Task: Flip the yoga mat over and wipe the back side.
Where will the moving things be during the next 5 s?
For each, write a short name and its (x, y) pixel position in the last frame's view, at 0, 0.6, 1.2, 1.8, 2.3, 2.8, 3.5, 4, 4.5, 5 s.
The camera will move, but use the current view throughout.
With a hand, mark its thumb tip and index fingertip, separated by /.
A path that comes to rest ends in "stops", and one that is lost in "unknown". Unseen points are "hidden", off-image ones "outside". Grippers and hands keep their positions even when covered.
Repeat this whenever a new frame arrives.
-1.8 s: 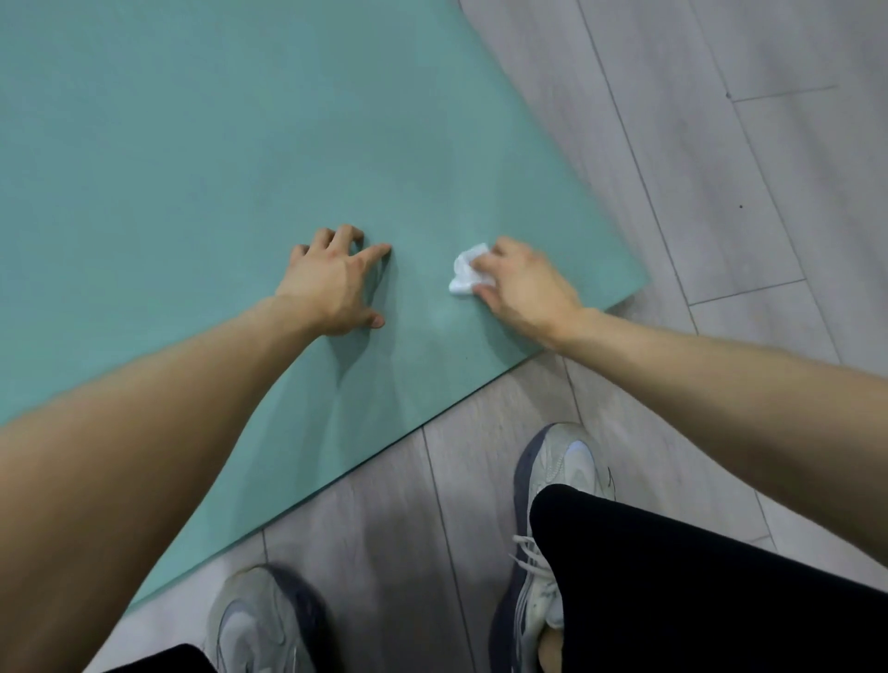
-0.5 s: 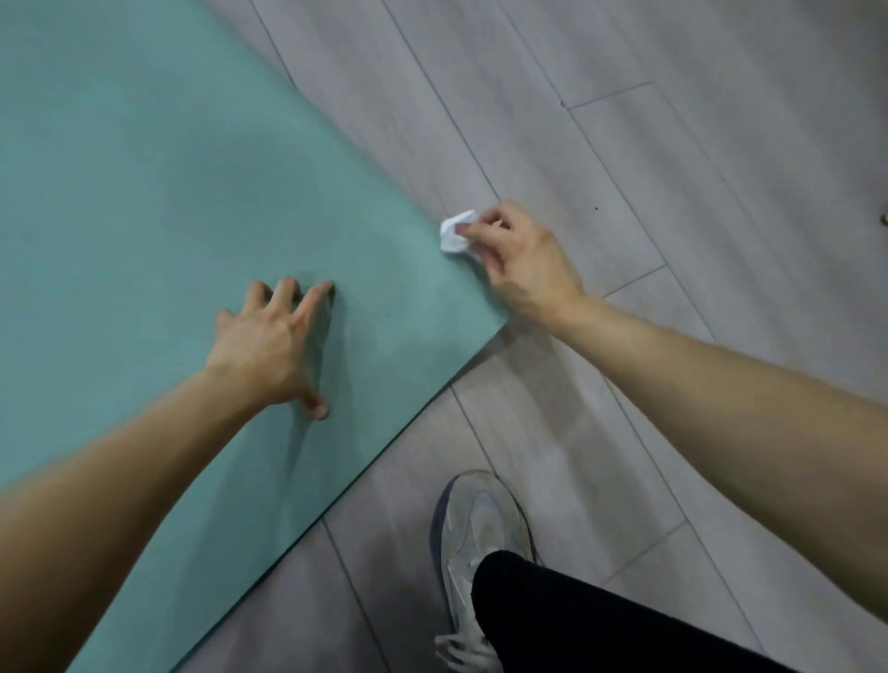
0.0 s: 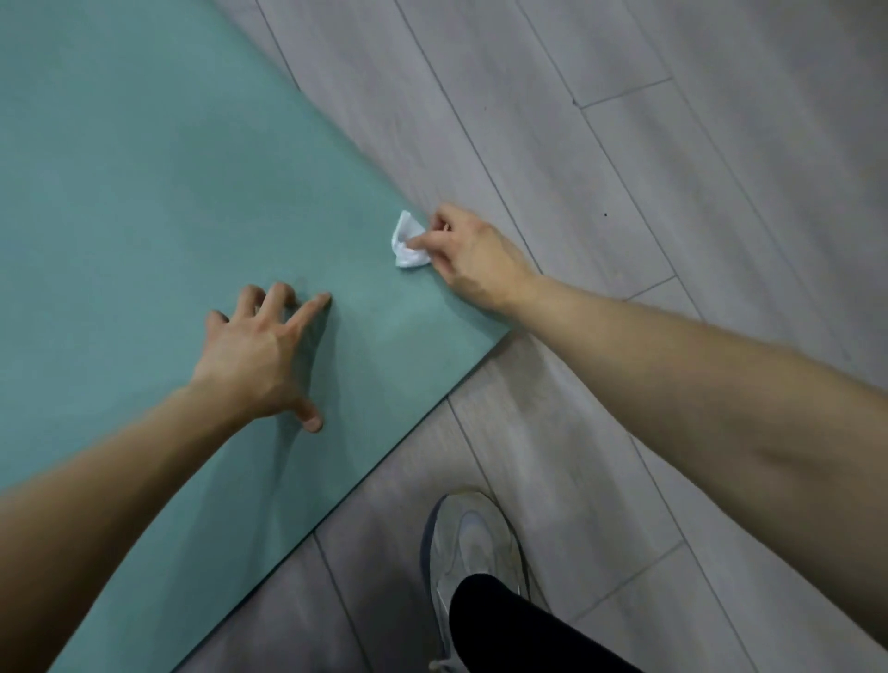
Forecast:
crumpled white wet wipe: (408, 241) (464, 278) (388, 336) (328, 253) (329, 179) (325, 136) (252, 160) (247, 208) (226, 134) (226, 190)
left hand: (334, 439)/(324, 294) (332, 440)/(322, 298) (329, 433)/(324, 292) (297, 308)/(215, 188) (287, 286)/(185, 170) (291, 291)/(194, 174) (292, 289)/(189, 169) (253, 261)/(180, 164) (218, 231)/(129, 111) (218, 233)/(128, 112)
right hand: (426, 251)/(410, 241) (485, 284)/(464, 273) (405, 338)/(387, 332) (342, 250)/(328, 248) (343, 174)/(332, 165) (353, 132)/(325, 117) (271, 158)/(253, 159) (262, 205)/(250, 205) (247, 134)/(239, 140) (240, 184)/(238, 197)

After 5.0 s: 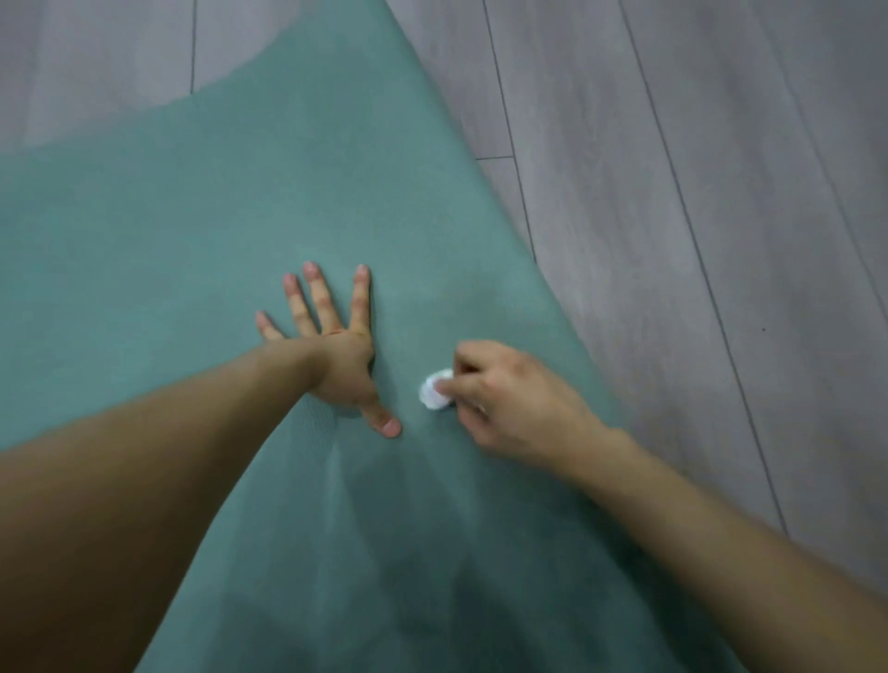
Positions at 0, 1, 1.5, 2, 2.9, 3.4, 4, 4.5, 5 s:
crumpled white wet wipe: (436, 391) (559, 329) (487, 280) (397, 307) (395, 302) (330, 182) (332, 257) (423, 240) (503, 205)
left hand: (412, 439)/(357, 266) (409, 442)/(358, 266) (411, 437)/(356, 264) (407, 438)/(349, 264) (342, 355)/(318, 249) (305, 297)/(257, 163) (304, 295)/(254, 164) (302, 302)/(252, 162) (389, 268)/(306, 143)
right hand: (455, 395)/(444, 397) (593, 345)/(567, 315) (502, 272)/(485, 270) (413, 295)/(408, 299) (425, 312)/(392, 298) (354, 193)/(334, 180) (357, 258)/(344, 262) (448, 254)/(435, 260) (517, 225)/(501, 212)

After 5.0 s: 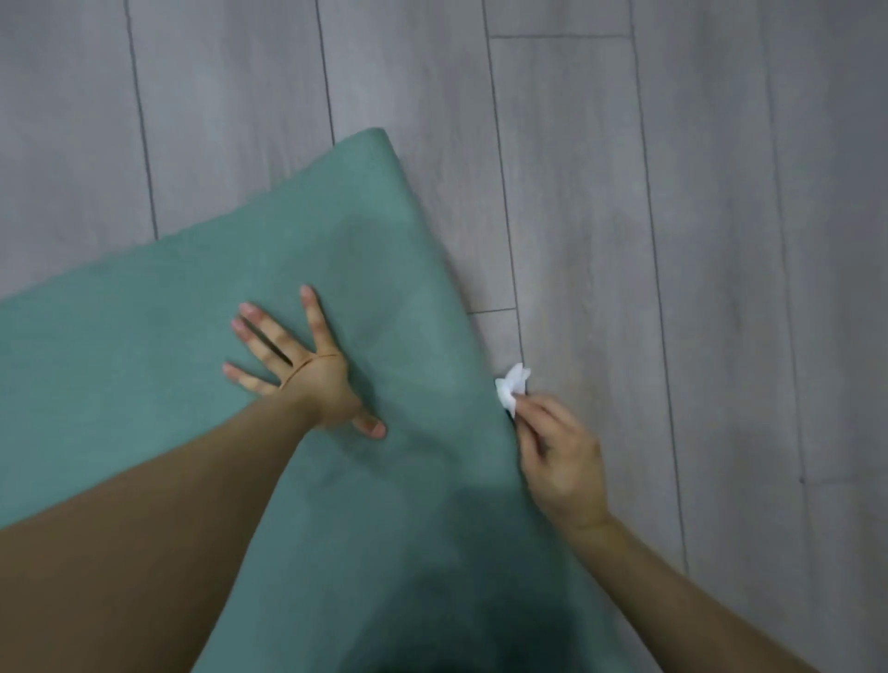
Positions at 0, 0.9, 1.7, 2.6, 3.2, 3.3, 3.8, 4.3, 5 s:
crumpled white wet wipe: (511, 387) (396, 206) (428, 188) (395, 341) (450, 405) (466, 467) (468, 520) (436, 610) outside
left hand: (399, 442)/(304, 293) (404, 436)/(304, 291) (402, 434)/(302, 290) (397, 431)/(295, 287) (387, 463)/(316, 406) (412, 561)/(343, 473) outside/(334, 560) outside/(342, 578) outside
right hand: (523, 414)/(508, 396) (421, 232)/(404, 231) (449, 214)/(433, 202) (427, 358)/(400, 350) (465, 427)/(450, 416) (482, 490)/(465, 472) (475, 546)/(473, 543) (449, 631)/(435, 618) outside

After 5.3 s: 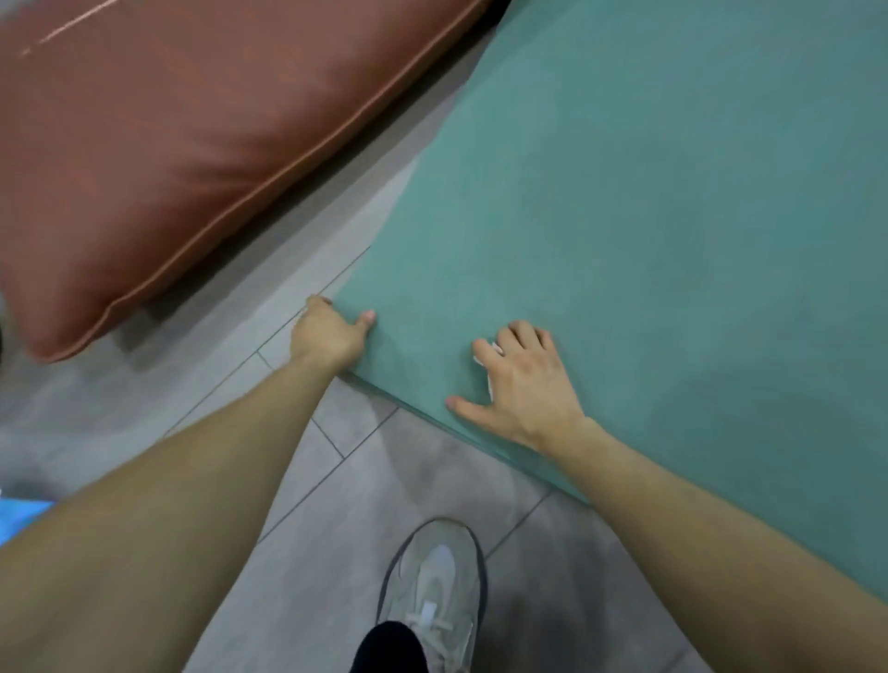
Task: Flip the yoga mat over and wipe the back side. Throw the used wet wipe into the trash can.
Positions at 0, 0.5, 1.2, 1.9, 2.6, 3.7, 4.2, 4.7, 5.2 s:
green yoga mat: (666, 222) (807, 272) outside outside outside outside outside outside outside
crumpled white wet wipe: (488, 358) (582, 585) hidden hidden hidden hidden hidden hidden hidden
left hand: (370, 310)/(331, 312) (481, 324)/(471, 319) outside unknown
right hand: (451, 399)/(490, 363) (508, 629)/(580, 520) unknown

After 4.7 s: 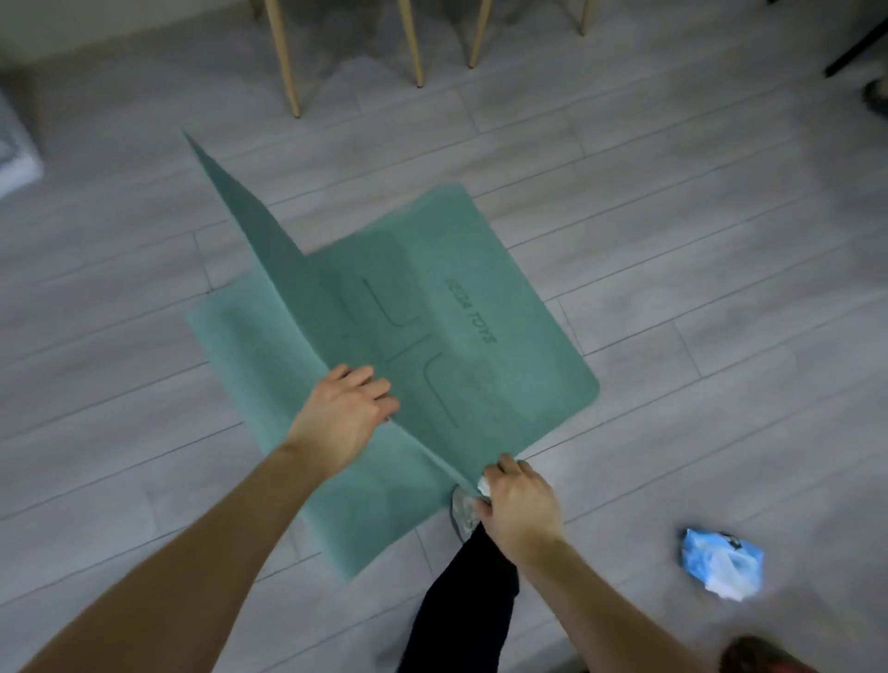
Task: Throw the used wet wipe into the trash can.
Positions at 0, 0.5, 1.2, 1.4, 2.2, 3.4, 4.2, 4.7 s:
green yoga mat: (375, 354) (297, 453) outside outside outside (322, 367) stops
crumpled white wet wipe: (484, 486) (359, 645) outside outside outside hidden hidden outside
left hand: (385, 413)/(380, 418) (198, 541)/(209, 544) outside outside outside unknown
right hand: (479, 520)/(492, 502) outside/(360, 670) outside outside outside unknown

